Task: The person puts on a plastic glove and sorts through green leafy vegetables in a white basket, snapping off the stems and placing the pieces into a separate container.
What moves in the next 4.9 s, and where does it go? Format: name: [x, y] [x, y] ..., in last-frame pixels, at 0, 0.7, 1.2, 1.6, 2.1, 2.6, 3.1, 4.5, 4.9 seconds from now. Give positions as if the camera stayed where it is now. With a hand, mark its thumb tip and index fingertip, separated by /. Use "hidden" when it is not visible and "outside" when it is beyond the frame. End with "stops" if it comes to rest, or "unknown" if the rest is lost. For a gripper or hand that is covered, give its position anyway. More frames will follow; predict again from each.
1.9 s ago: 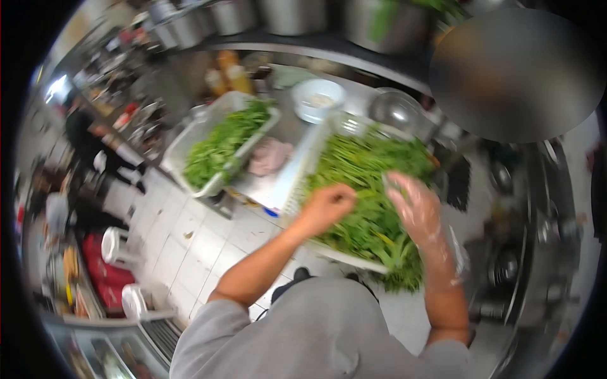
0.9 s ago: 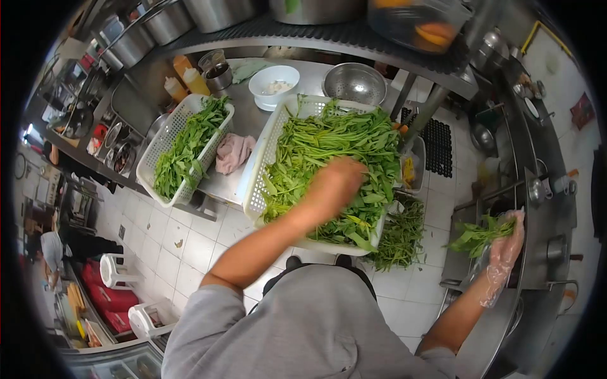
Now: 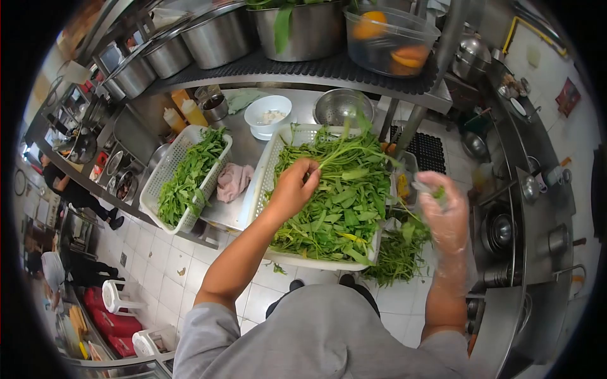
bunch of plucked leafy green tips: [417, 224] [425, 206] [480, 250] [460, 245] [380, 206] [379, 191] [422, 177] [460, 253] [425, 248]
water spinach stalk: [346, 152] [400, 215] hidden hidden hidden hidden hidden hidden hidden
water spinach stalk: hidden hidden [329, 165] [332, 159] [333, 163] [336, 184] [347, 190] hidden hidden
small bundle of water spinach stalks: hidden hidden hidden hidden hidden hidden hidden [339, 123] [290, 124]
left hand: [318, 171]/[315, 167] [391, 209]/[391, 204] [310, 175]/[314, 169] [306, 166]/[305, 163] [309, 181]/[304, 180] [316, 197]/[311, 195] [327, 199]/[323, 196] [310, 142]/[308, 133] [274, 151]/[271, 147]
right hand: [423, 189]/[422, 174] [446, 163]/[440, 163] [521, 222]/[509, 229] [495, 210]/[486, 217] [376, 177]/[373, 168] [377, 135]/[376, 135] [381, 185]/[381, 179] [484, 217]/[477, 216] [446, 204]/[441, 204]

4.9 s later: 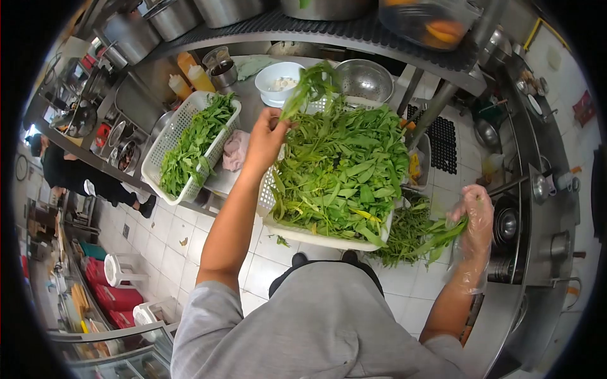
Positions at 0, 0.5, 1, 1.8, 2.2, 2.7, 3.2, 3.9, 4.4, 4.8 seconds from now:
bunch of plucked leafy green tips: [443, 235] [411, 222] [390, 150] [365, 200] [369, 174] [427, 176] [414, 156] [422, 173] [423, 160] [402, 168]
small bundle of water spinach stalks: [307, 89] [307, 127] [339, 162] [330, 184] [335, 171] [324, 158] [337, 163] [344, 148] [345, 179] [340, 188]
left hand: [288, 117]/[285, 113] [293, 153]/[289, 158] [313, 175]/[312, 179] [322, 196]/[323, 190] [315, 194]/[316, 186] [306, 178]/[303, 178] [316, 181]/[319, 184] [314, 183]/[315, 185] [329, 192]/[326, 188] [327, 197]/[327, 198]
right hand: [469, 191]/[464, 190] [411, 174]/[410, 172] [366, 157]/[362, 149] [340, 181]/[342, 177] [363, 122]/[361, 119] [454, 121]/[446, 120] [359, 168]/[357, 162] [447, 125]/[440, 126] [368, 175]/[365, 171] [354, 166]/[352, 161]

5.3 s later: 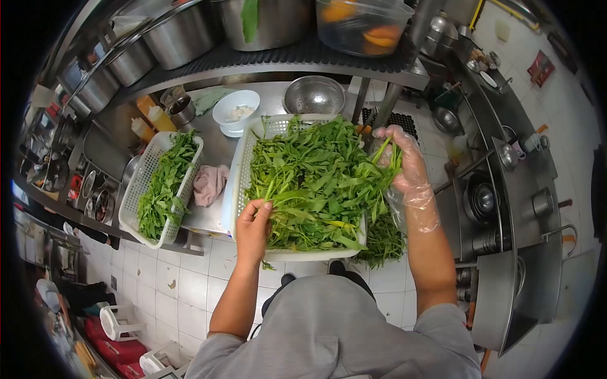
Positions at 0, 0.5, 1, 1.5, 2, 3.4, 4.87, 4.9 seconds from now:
bunch of plucked leafy green tips: [376, 175] [457, 204] [455, 247] [400, 232] [414, 160] [463, 222] [375, 170] [376, 170]
small bundle of water spinach stalks: [289, 197] [368, 157] hidden hidden hidden hidden hidden hidden
water spinach stalk: hidden hidden [292, 164] [310, 153] [337, 171] hidden hidden hidden
water spinach stalk: hidden hidden hidden hidden hidden [297, 159] [309, 182] [308, 182]
left hand: [268, 201]/[272, 203] [365, 184]/[364, 156] [285, 168]/[283, 165] [284, 166]/[279, 162] [325, 180]/[335, 181] [293, 156]/[289, 155] [302, 195]/[306, 185] [302, 194]/[307, 185]
right hand: [397, 128]/[388, 131] [518, 164]/[517, 175] [505, 213]/[502, 215] [422, 190]/[413, 187] [362, 172]/[350, 160] [496, 189]/[490, 186] [319, 194]/[320, 186] [319, 194]/[319, 186]

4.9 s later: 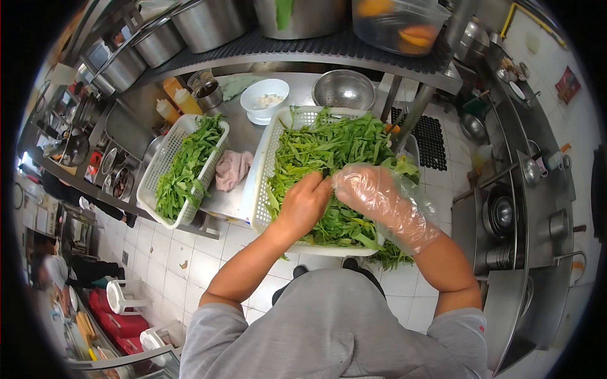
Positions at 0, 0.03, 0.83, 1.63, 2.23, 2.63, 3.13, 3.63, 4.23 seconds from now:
bunch of plucked leafy green tips: [402, 171] [403, 171] [383, 199] [492, 211] [472, 246] [460, 236] [433, 231] [432, 186] [496, 220]
water spinach stalk: [334, 176] [333, 176] [325, 165] [416, 208] hidden hidden hidden hidden hidden
water spinach stalk: hidden hidden hidden hidden [305, 136] [308, 96] [321, 152] [360, 190] hidden
left hand: [326, 188]/[331, 179] [326, 188]/[332, 179] [290, 174]/[298, 174] [415, 214]/[412, 195] [293, 140]/[291, 132] [285, 122]/[288, 99] [301, 166]/[298, 157] [359, 194]/[358, 184] [380, 190]/[382, 178]
right hand: [344, 189]/[345, 181] [344, 189]/[344, 181] [364, 167]/[362, 160] [521, 193]/[518, 182] [509, 216]/[503, 214] [495, 199]/[488, 198] [461, 189]/[456, 187] [378, 194]/[374, 182] [525, 210]/[527, 191]

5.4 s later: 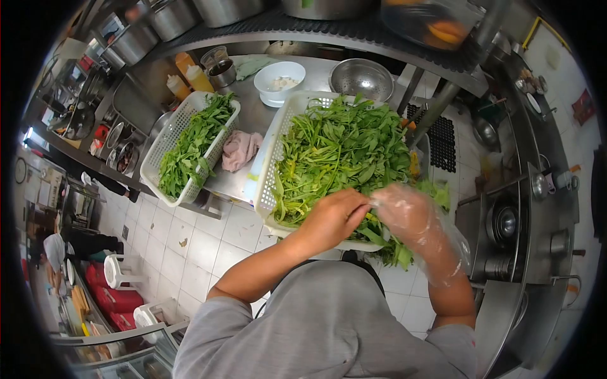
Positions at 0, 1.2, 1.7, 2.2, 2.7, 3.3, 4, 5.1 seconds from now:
bunch of plucked leafy green tips: [429, 197] [405, 229] [425, 225] [480, 263] [446, 240] [439, 178] [487, 252] [453, 173]
water spinach stalk: hidden [370, 172] [439, 185] hidden hidden hidden hidden hidden
water spinach stalk: hidden hidden hidden [323, 146] [313, 115] [366, 183] hidden hidden
water spinach stalk: hidden hidden hidden hidden hidden hidden [343, 137] [379, 175]
left hand: [364, 208]/[366, 203] [367, 134]/[367, 136] [431, 182]/[431, 176] [323, 155]/[322, 150] [308, 144]/[307, 140] [353, 187]/[354, 182] [344, 142]/[342, 136] [374, 178]/[374, 172]
right hand: [382, 202]/[379, 196] [392, 171]/[389, 166] [461, 172]/[455, 171] [523, 235]/[518, 233] [471, 194]/[465, 193] [379, 178]/[378, 166] [522, 223]/[516, 222] [391, 172]/[389, 170]

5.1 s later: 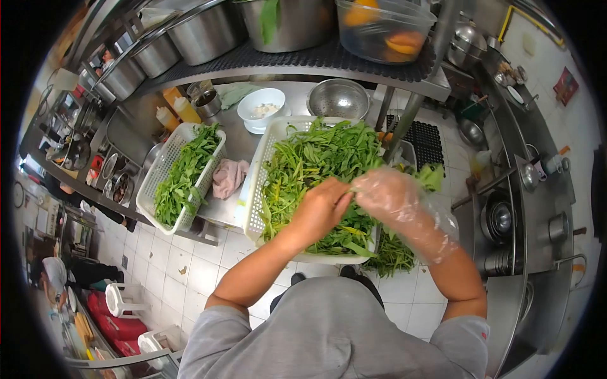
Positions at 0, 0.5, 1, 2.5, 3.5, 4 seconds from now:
bunch of plucked leafy green tips: [425, 180] [486, 219] [465, 257] [442, 256] [388, 230] [386, 180]
water spinach stalk: [353, 190] [410, 212] hidden hidden hidden hidden
handful of long water spinach stalks: hidden hidden [314, 138] [287, 110] [308, 191] [306, 203]
left hand: [349, 194]/[348, 188] [407, 212]/[407, 196] [304, 152]/[298, 143] [258, 139]/[258, 123] [282, 212]/[283, 200] [292, 222]/[296, 207]
right hand: [364, 187]/[362, 185] [507, 189]/[503, 181] [497, 220]/[490, 222] [466, 218]/[460, 219] [383, 196]/[381, 187] [325, 203]/[318, 193]

